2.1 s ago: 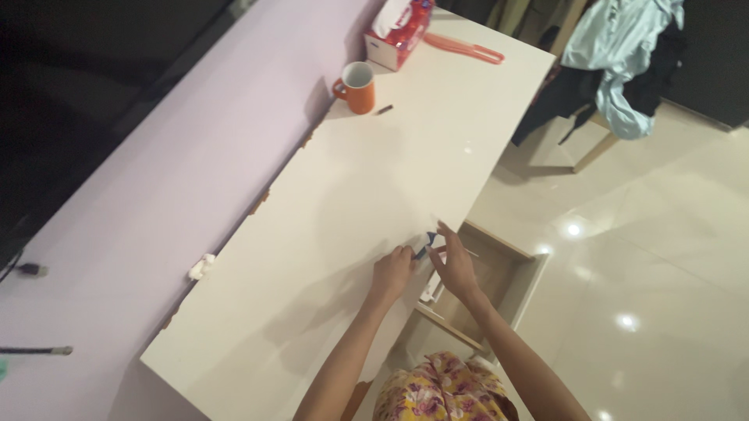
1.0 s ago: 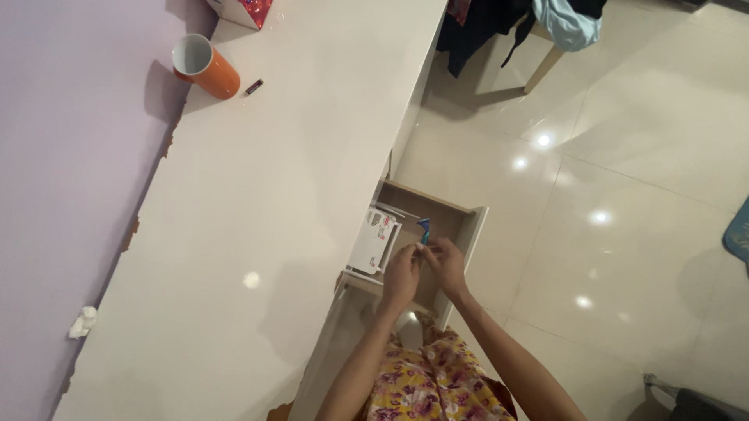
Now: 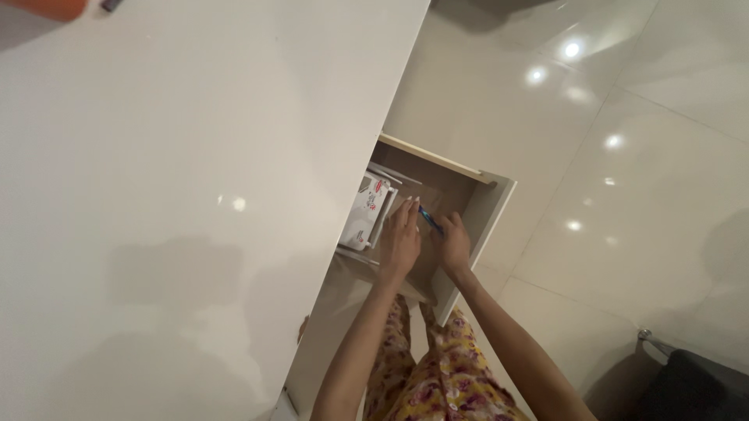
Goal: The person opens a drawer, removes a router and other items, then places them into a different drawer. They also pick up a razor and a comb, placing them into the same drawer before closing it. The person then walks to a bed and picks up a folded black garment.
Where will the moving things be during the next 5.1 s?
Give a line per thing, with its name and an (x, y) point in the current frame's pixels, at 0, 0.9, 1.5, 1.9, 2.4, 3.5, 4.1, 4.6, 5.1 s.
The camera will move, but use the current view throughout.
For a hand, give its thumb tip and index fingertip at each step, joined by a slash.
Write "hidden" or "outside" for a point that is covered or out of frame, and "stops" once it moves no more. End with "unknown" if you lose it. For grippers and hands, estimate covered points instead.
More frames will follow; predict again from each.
blue disposable razor: (431, 220) (429, 176) (424, 168) stops
left hand: (416, 227)/(415, 199) (399, 201)/(404, 177) (400, 204)/(403, 179) (404, 215)/(408, 186) (421, 235)/(423, 204) (434, 307)/(434, 267) (464, 333)/(460, 294) (649, 331)/(648, 289) outside
right hand: (434, 233)/(434, 219) (437, 189)/(435, 180) (439, 186)/(435, 168) (438, 209)/(438, 189) (442, 236)/(449, 212) (457, 311)/(470, 282) (515, 334)/(536, 303) outside outside

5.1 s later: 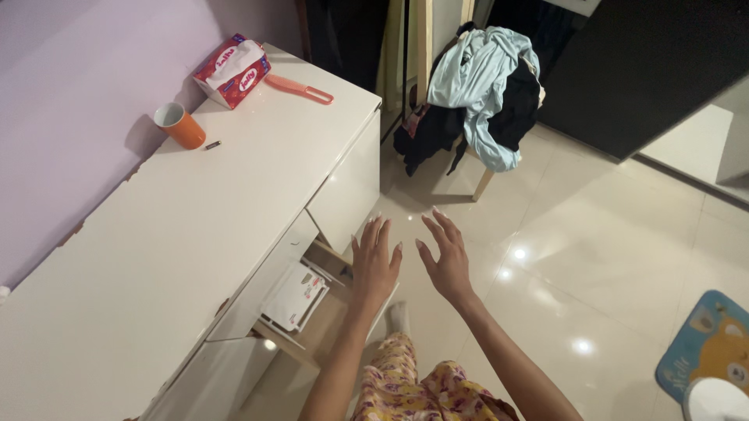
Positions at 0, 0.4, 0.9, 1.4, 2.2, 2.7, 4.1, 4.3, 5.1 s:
salmon-pink plastic comb: (297, 89) (297, 89) (297, 89) (297, 89) (297, 89) (294, 88) (357, 106) (372, 109) (384, 137)
left hand: (399, 248)/(386, 221) (396, 189)/(383, 165) (371, 141)/(358, 117) (357, 106)/(341, 90) (327, 93)/(308, 81) (298, 90)/(283, 75) (348, 97)/(349, 92) (366, 99)/(366, 95) (381, 130)/(379, 126)
right hand: (418, 244)/(425, 218) (423, 180)/(428, 150) (397, 134)/(397, 102) (377, 84)/(372, 60) (342, 80)/(332, 61) (312, 93)/(302, 72) (371, 94)/(365, 87) (388, 97)/(384, 93) (396, 121)/(393, 115)

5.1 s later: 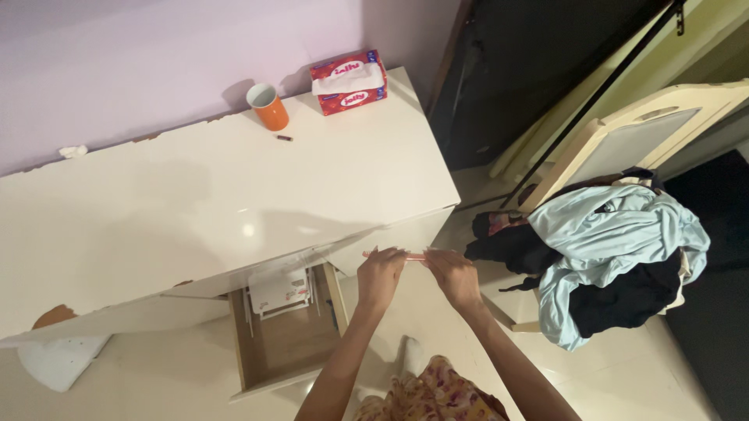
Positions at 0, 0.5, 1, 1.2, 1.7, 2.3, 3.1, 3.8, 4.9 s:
salmon-pink plastic comb: (413, 257) (356, 286) (286, 337) (271, 352) (243, 370) (197, 369) (218, 347) (273, 345) (294, 325)
left hand: (403, 259)/(405, 253) (343, 291)/(347, 283) (268, 344)/(270, 339) (251, 359)/(255, 353) (212, 378)/(222, 370) (164, 374)/(176, 369) (195, 344)/(203, 340) (250, 347)/(259, 342) (263, 334)/(280, 321)
right hand: (426, 262)/(428, 253) (367, 293)/(369, 282) (291, 348)/(296, 339) (275, 364)/(281, 354) (243, 387)/(246, 378) (198, 386)/(197, 375) (218, 355)/(226, 348) (269, 357)/(282, 334) (285, 343)/(293, 320)

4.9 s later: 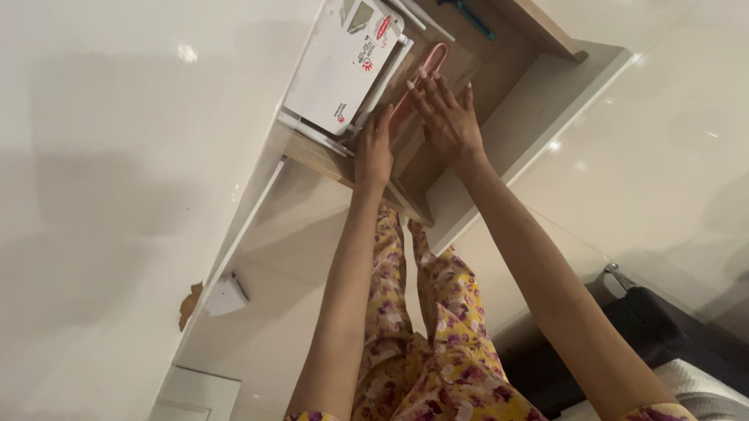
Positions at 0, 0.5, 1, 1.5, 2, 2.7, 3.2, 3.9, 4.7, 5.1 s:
salmon-pink plastic comb: (413, 91) (409, 76) (410, 78) (405, 88) stops
left hand: (380, 144)/(388, 106) (381, 133)/(393, 98) (390, 141)/(395, 111) (401, 144)/(400, 106) (406, 148)/(400, 108) (407, 146)/(399, 106) (408, 143)/(401, 103) (483, 169)/(471, 123) (508, 171)/(469, 150) (519, 192)/(483, 170)
right hand: (427, 128)/(410, 84) (423, 119)/(408, 76) (426, 119)/(410, 75) (426, 121)/(413, 76) (425, 124)/(415, 81) (428, 126)/(418, 83) (428, 125)/(418, 82) (497, 133)/(502, 86) (522, 173)/(516, 124) (523, 175)/(515, 131)

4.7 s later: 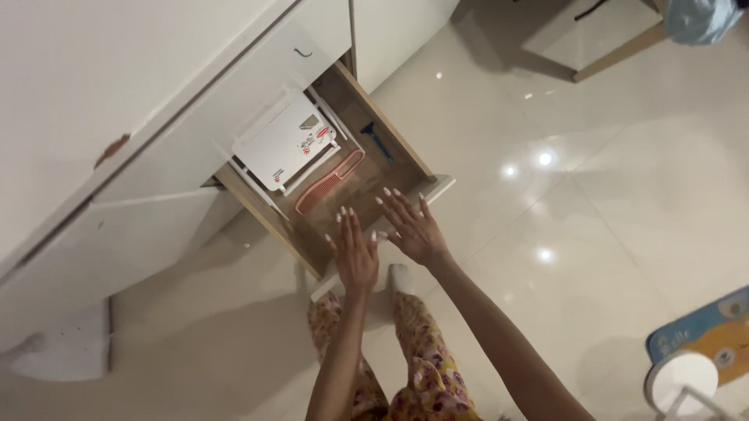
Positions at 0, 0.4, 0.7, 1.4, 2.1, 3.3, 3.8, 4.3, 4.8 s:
wooden drawer with white front: (331, 181) (331, 181) (331, 181) (331, 181) (323, 160) (309, 140) stops
left hand: (374, 234)/(350, 211) (380, 251)/(355, 225) (378, 256)/(357, 230) (378, 256)/(357, 232) (347, 222)/(324, 196) (270, 192)/(268, 158) (280, 192)/(272, 155) (304, 208)/(284, 178) (293, 261)/(260, 227)
right hand: (382, 235)/(381, 200) (383, 238)/(379, 203) (384, 239)/(380, 204) (384, 243)/(378, 209) (351, 208)/(344, 172) (312, 159)/(305, 115) (314, 167)/(304, 126) (333, 195)/(329, 154) (338, 244)/(341, 195)

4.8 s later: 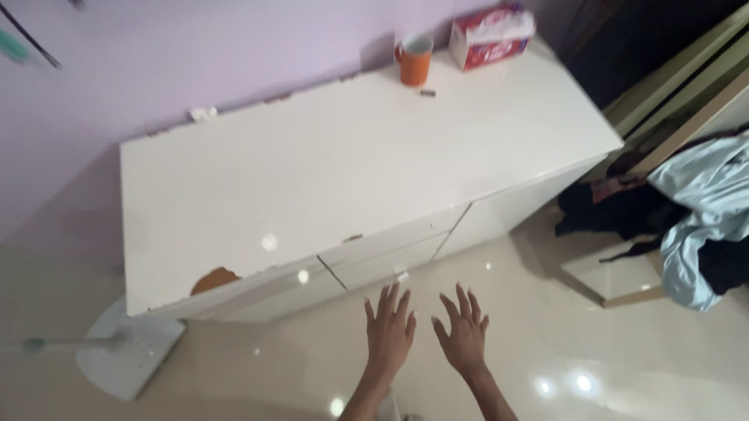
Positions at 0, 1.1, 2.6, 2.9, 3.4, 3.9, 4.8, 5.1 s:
left hand: (413, 314)/(406, 291) (430, 315)/(425, 279) (707, 236)/(721, 206) outside outside outside outside outside
right hand: (433, 319)/(443, 295) (467, 311)/(493, 281) outside outside outside outside outside outside

